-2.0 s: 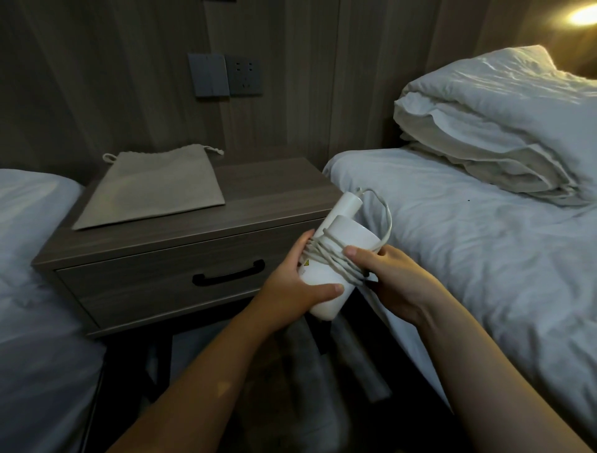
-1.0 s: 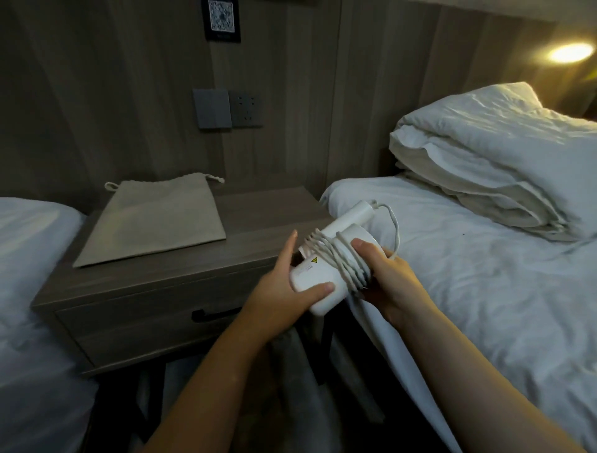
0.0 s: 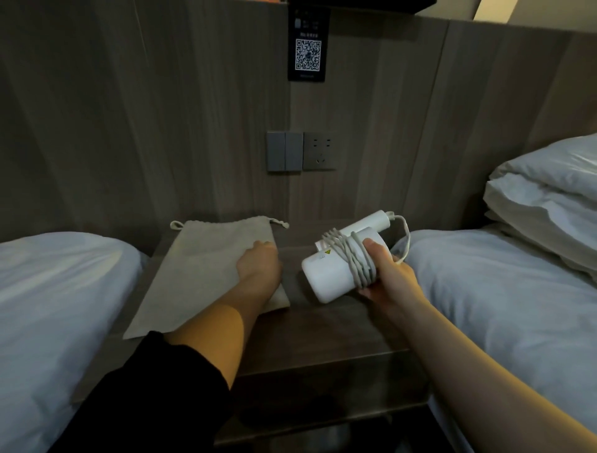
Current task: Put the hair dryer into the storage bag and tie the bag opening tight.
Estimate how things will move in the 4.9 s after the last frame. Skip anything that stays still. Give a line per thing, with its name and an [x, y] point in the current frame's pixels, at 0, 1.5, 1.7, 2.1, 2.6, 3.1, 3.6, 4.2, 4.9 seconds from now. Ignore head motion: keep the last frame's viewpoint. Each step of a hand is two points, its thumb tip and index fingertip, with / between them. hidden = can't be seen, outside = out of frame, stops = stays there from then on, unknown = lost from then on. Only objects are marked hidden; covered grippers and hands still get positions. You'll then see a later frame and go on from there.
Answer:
white hair dryer with wrapped cord: [347, 259] [503, 360] [487, 369] [429, 329] [418, 314] [394, 326] [408, 318] [405, 303] [377, 300]
beige drawstring storage bag: [213, 271] [317, 286] [310, 288] [293, 292] [290, 296] [283, 291] [295, 291] [299, 296] [287, 290]
left hand: [273, 258]/[267, 253] [349, 333]/[345, 331] [351, 317]/[344, 334] [361, 297]/[346, 317] [389, 296]/[382, 310] [375, 271]/[366, 278] [397, 273]/[396, 271] [370, 315]/[363, 327] [351, 338]/[338, 330]
right hand: [361, 243]/[357, 245] [542, 347]/[521, 343] [568, 374]/[486, 334] [475, 314]/[440, 307] [422, 315]/[417, 305] [414, 320]/[405, 323] [403, 307]/[406, 312] [393, 291]/[389, 302] [407, 306]/[393, 309]

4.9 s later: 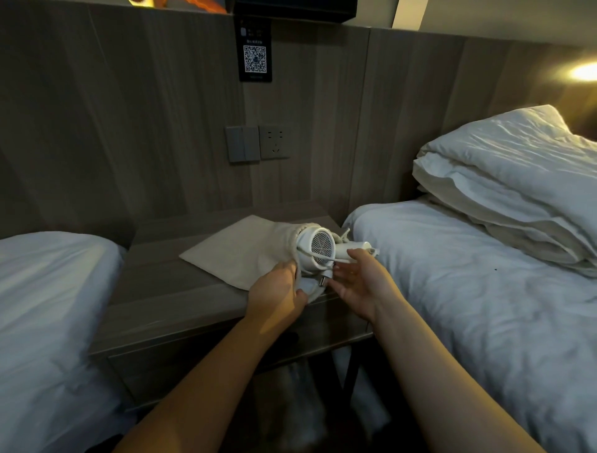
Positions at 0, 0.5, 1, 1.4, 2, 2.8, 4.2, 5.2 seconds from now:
white hair dryer with wrapped cord: [322, 252] [314, 254] [314, 253] [310, 262] [310, 262] [313, 275] hidden hidden
beige drawstring storage bag: [254, 251] [249, 251] [246, 251] [307, 241] [310, 238] [307, 243] [320, 203] [328, 202]
left hand: [305, 281]/[295, 278] [294, 274]/[288, 284] [313, 253]/[293, 227] [286, 244]/[292, 223] [287, 240]/[295, 226] [270, 267]/[284, 248] [275, 118]/[276, 144] [225, 120]/[238, 127]
right hand: [343, 254]/[333, 257] [344, 264]/[342, 293] [320, 240]/[311, 234] [348, 252]/[348, 262] [326, 296]/[339, 248] [349, 267]/[351, 274] [380, 123]/[383, 136] [435, 104]/[422, 122]

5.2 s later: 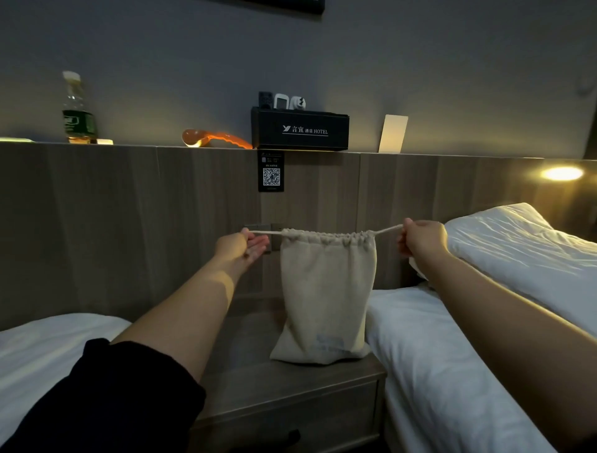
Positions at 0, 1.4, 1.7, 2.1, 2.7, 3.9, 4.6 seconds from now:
beige drawstring storage bag: [326, 297] [319, 312] [319, 316] [318, 311] [324, 301] [329, 312] [327, 312]
left hand: [246, 231]/[256, 238] [322, 259]/[315, 251] [313, 257]/[309, 246] [277, 251]/[278, 262] [253, 241]/[259, 248] [332, 255]/[319, 267] [311, 253]/[312, 269]
right hand: [407, 221]/[399, 235] [380, 223]/[380, 226] [340, 265]/[336, 256] [349, 254]/[345, 254] [382, 227]/[377, 247] [361, 255]/[370, 269] [366, 251]/[373, 263]

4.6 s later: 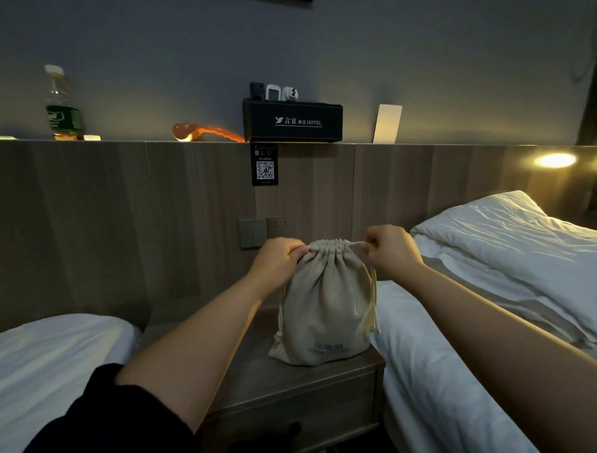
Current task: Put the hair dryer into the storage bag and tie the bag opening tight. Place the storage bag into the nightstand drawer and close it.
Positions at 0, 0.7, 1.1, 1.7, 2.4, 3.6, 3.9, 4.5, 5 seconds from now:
beige drawstring storage bag: [325, 305] [335, 326] [342, 333] [331, 339] [378, 434] outside outside outside outside
wooden drawer with black handle: [269, 425] [269, 425] [269, 425] [269, 425] [269, 425] outside outside outside outside
left hand: [307, 246]/[308, 262] [312, 279]/[307, 266] [326, 322]/[331, 297] [320, 307]/[328, 304] [348, 344]/[353, 352] [289, 409]/[291, 419] [269, 391]/[296, 425] [297, 413]/[319, 443] [289, 417]/[286, 428]
right hand: [363, 242]/[370, 254] [354, 276]/[351, 296] [358, 274]/[360, 281] [341, 327]/[338, 289] [374, 355]/[391, 366] [415, 398]/[420, 411] [401, 381]/[399, 391] [388, 415]/[391, 423] [340, 438]/[338, 437]

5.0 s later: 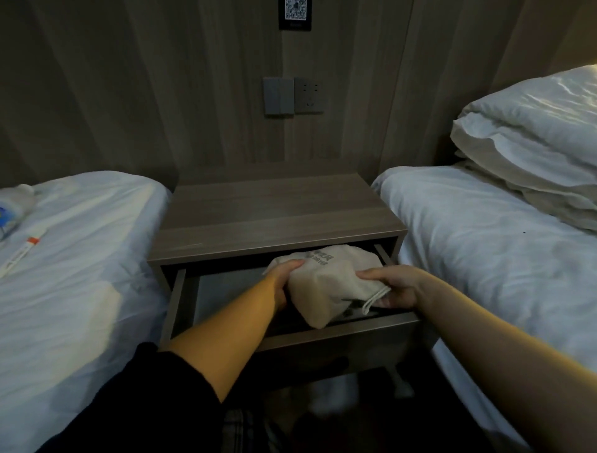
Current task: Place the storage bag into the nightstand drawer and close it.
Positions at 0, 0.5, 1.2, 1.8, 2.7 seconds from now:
beige drawstring storage bag: [330, 282] [322, 291] [337, 283] [337, 283] hidden
wooden drawer with black handle: [289, 360] [289, 360] [290, 367] [282, 300] [277, 273]
left hand: [309, 262]/[306, 273] [312, 283]/[287, 267] [358, 337]/[347, 323] [326, 275]/[324, 255] [311, 253]/[310, 219]
right hand: [355, 280]/[353, 280] [351, 307]/[356, 286] [387, 335]/[382, 322] [358, 270]/[360, 265] [351, 264]/[346, 230]

